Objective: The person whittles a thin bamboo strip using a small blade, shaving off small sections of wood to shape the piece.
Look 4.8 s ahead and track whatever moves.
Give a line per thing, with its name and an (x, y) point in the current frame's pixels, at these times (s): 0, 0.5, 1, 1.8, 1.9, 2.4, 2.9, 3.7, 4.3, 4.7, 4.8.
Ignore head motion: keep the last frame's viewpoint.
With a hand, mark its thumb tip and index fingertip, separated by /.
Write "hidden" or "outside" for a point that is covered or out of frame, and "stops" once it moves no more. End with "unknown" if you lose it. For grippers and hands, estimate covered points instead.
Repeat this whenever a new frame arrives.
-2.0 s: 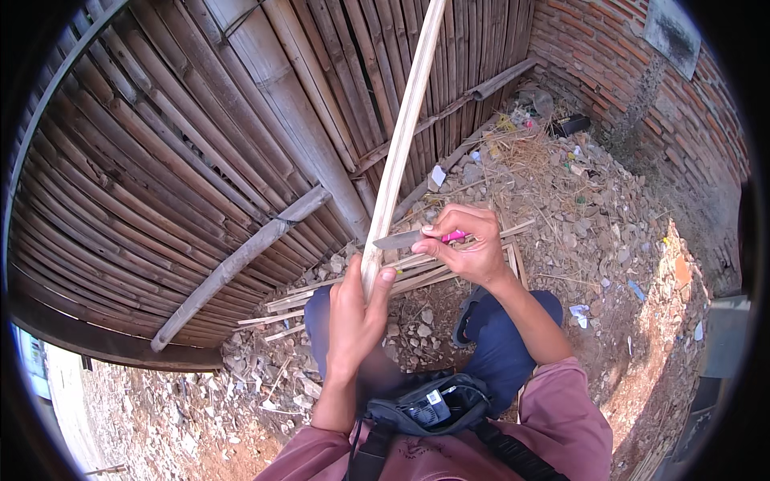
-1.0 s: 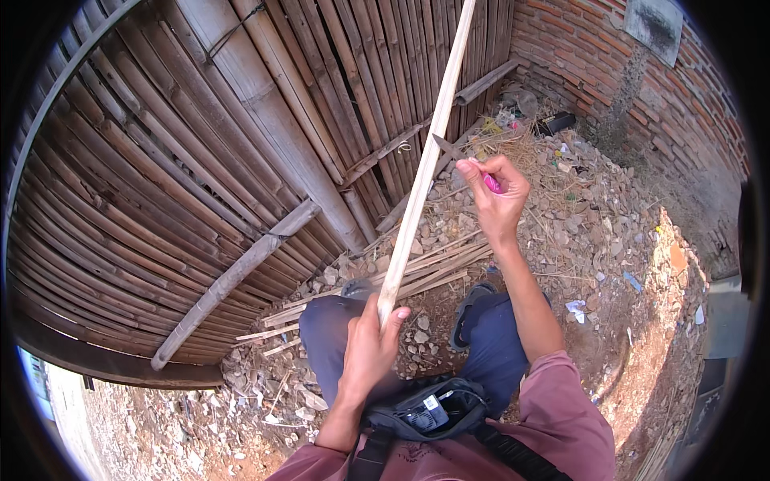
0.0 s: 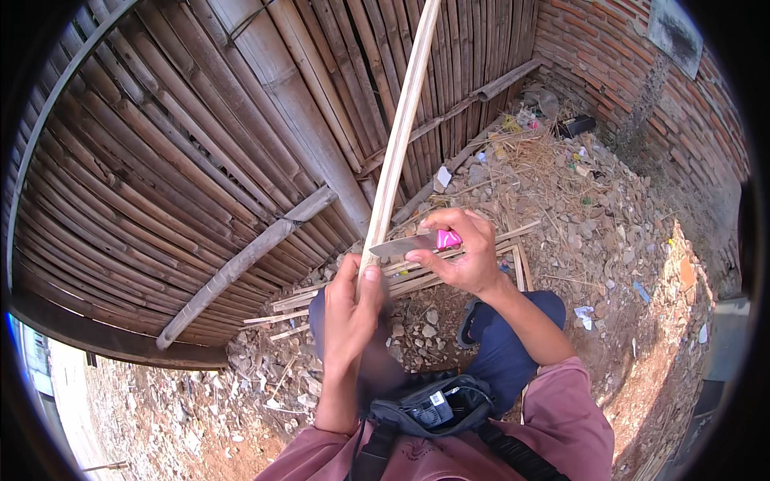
long pale bamboo strip: (396, 150) (396, 154) (415, 158) (381, 165) (383, 165) (388, 166) (407, 167) (381, 170) stops
small knife with pink handle: (426, 242) (426, 246) (423, 254) (406, 281) (408, 279) (412, 275) (427, 250) (410, 280) stops
left hand: (369, 262)/(378, 279) (386, 269)/(381, 276) (390, 269)/(375, 275) (416, 300)/(379, 251) (410, 302)/(377, 243) (391, 292)/(377, 234) (404, 289)/(384, 243) (390, 297)/(367, 241) (393, 297)/(372, 243) (390, 294)/(377, 246) (389, 293)/(378, 249)
right hand: (405, 258)/(428, 232) (399, 268)/(435, 247) (397, 277)/(434, 256) (384, 300)/(411, 276) (384, 301)/(412, 277) (386, 294)/(418, 275) (398, 264)/(429, 255) (386, 300)/(418, 279) (387, 299)/(423, 284) stops

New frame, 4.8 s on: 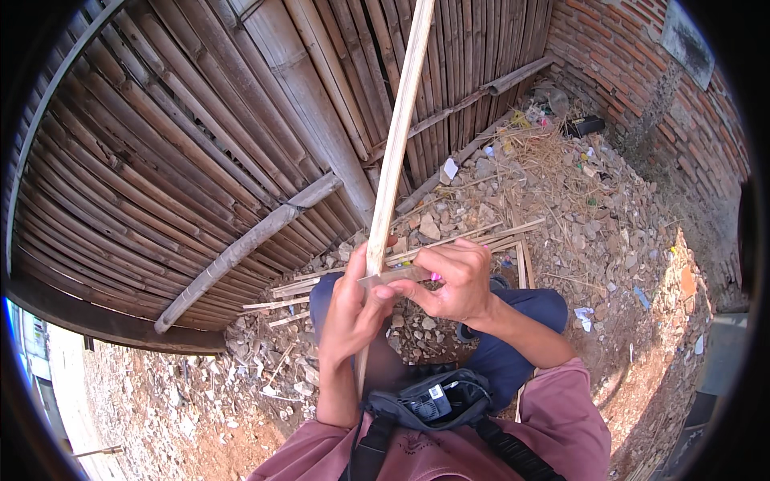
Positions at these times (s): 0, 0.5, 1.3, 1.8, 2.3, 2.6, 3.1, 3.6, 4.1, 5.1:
left hand: (394, 284)/(384, 238) (383, 280)/(381, 235) (371, 274)/(391, 242) (360, 289)/(382, 231) (364, 290)/(367, 226) (373, 286)/(378, 232) (376, 287)/(378, 255) (371, 283)/(373, 232) (366, 282)/(379, 242) (364, 276)/(381, 262)

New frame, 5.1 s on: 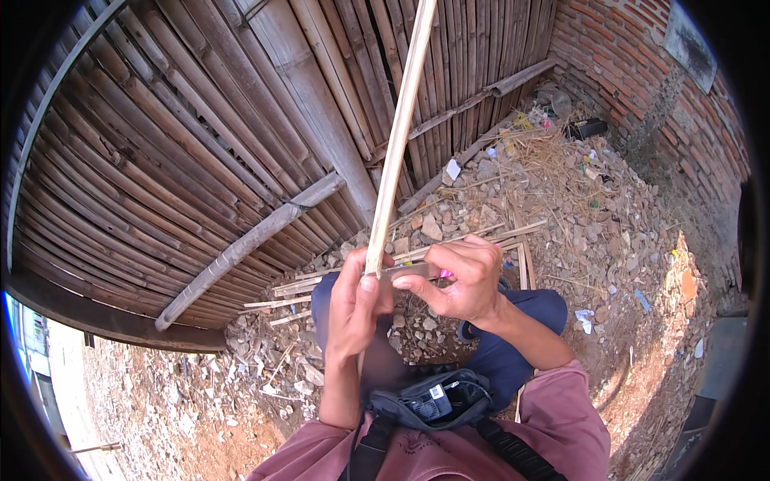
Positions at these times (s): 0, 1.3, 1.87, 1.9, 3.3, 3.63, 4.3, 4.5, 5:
long pale bamboo strip: (393, 156) (390, 154) (386, 152) (384, 152) (414, 153) (416, 153) (400, 156) (430, 162) (449, 189)
small knife with pink handle: (428, 272) (425, 269) (420, 266) (420, 266) (424, 260) (422, 260) (454, 218) (448, 213) (483, 194)
left hand: (367, 275)/(385, 261) (364, 266)/(384, 260) (361, 260)/(384, 258) (361, 260)/(385, 256) (383, 267)/(383, 240) (376, 263)/(386, 239) (392, 260)/(367, 227) (412, 270)/(391, 231) (408, 302)/(401, 302)
right hand: (394, 284)/(442, 279) (393, 281)/(431, 272) (390, 280)/(427, 276) (390, 279)/(427, 276) (397, 277)/(432, 266) (394, 275)/(428, 264) (436, 222)/(439, 205) (430, 226)/(416, 206) (453, 197)/(443, 187)

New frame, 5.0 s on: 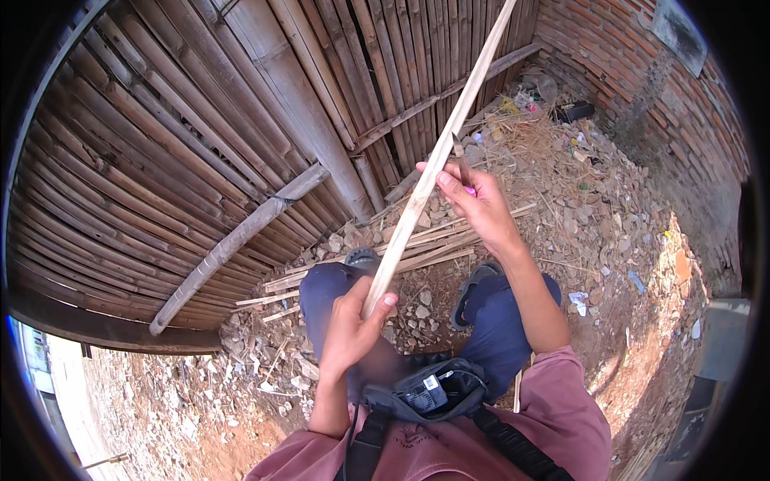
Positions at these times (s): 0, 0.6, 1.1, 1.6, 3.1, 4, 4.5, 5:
long pale bamboo strip: (431, 174) (381, 170) (341, 175) (377, 180) (419, 200) (423, 201) (424, 204) (418, 201)
small knife with pink handle: (466, 178) (405, 235) (395, 259) (417, 278) (434, 329) stops
left hand: (395, 292)/(388, 293) (360, 279)/(372, 291) (334, 276)/(359, 269) (380, 289)/(374, 271) (397, 335)/(387, 312) (391, 346)/(391, 299) (388, 346)/(389, 311) (390, 340)/(389, 303)
right hand: (435, 183)/(424, 173) (397, 247)/(408, 229) (385, 275)/(400, 259) (401, 291)/(425, 278) (405, 341)/(422, 318) stops

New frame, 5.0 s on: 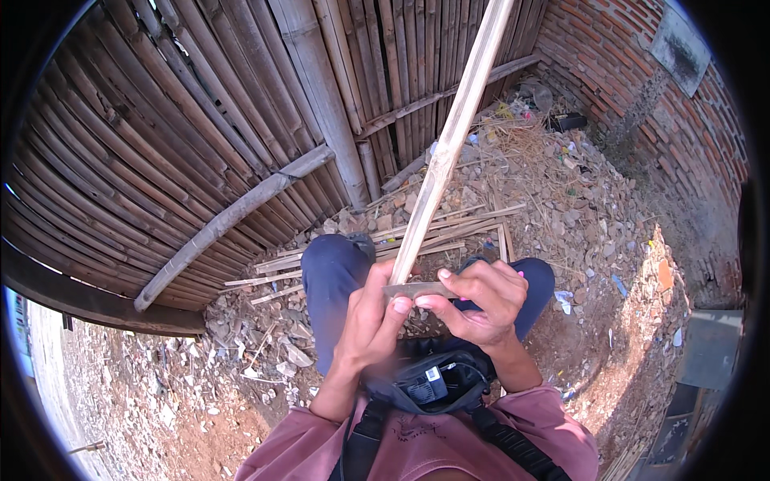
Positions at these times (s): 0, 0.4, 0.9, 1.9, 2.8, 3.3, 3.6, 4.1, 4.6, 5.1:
long pale bamboo strip: (442, 166) (444, 167) (445, 167) (440, 166) (435, 162) (464, 178) (461, 175) (433, 173) (438, 174) (450, 178)
small knife with pink handle: (450, 289) (454, 289) (450, 289) (449, 282) (452, 274) (485, 217) (467, 244) (449, 276) (449, 281) (451, 288)
left hand: (411, 295)/(406, 264) (410, 295)/(410, 257) (404, 290)/(404, 275) (402, 284)/(403, 274) (407, 281)/(404, 279) (421, 289)/(414, 292) (423, 288)/(417, 290) (407, 284)/(420, 282) (404, 284)/(420, 276) (409, 291)/(412, 287)
right hand: (419, 300)/(442, 279) (421, 302)/(442, 278) (418, 301)/(440, 276) (417, 291)/(440, 270) (421, 283)/(447, 265) (460, 222)/(484, 210) (441, 250)/(465, 234) (422, 286)/(441, 266) (421, 291)/(440, 269) (422, 300)/(443, 278)

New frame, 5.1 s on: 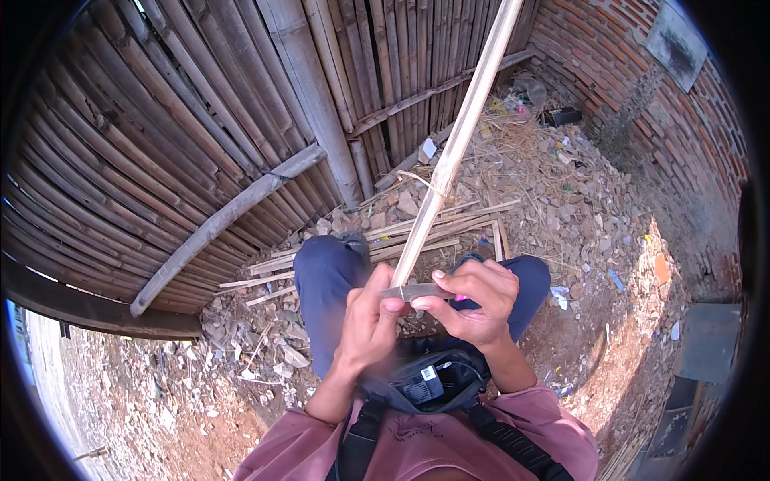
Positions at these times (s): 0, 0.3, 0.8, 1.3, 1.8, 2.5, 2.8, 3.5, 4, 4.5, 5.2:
long pale bamboo strip: (442, 178) (436, 177) (432, 175) (425, 173) (429, 173) (390, 154) (384, 158) (414, 207) (425, 195) (401, 181) (442, 185)
small knife with pink handle: (444, 290) (443, 288) (445, 284) (443, 276) (459, 218) (431, 175) (419, 178) (425, 216) (452, 182) (469, 165) (466, 172)
left hand: (401, 294)/(404, 289) (397, 291)/(406, 297) (396, 298)/(408, 301) (401, 305)/(420, 278) (403, 298)/(409, 299) (380, 266)/(392, 279) (377, 260)/(381, 279) (411, 287)/(398, 287) (411, 290)/(401, 289) (395, 285)/(382, 280) (411, 272)/(400, 276)
right hand: (414, 303)/(435, 280) (413, 299)/(435, 278) (413, 296)/(436, 274) (412, 289)/(440, 267) (430, 224)/(457, 210) (399, 182)/(428, 168) (400, 195)/(420, 165) (433, 221)/(435, 217) (451, 199)/(446, 198) (451, 178)/(437, 175) (442, 183)/(429, 180)

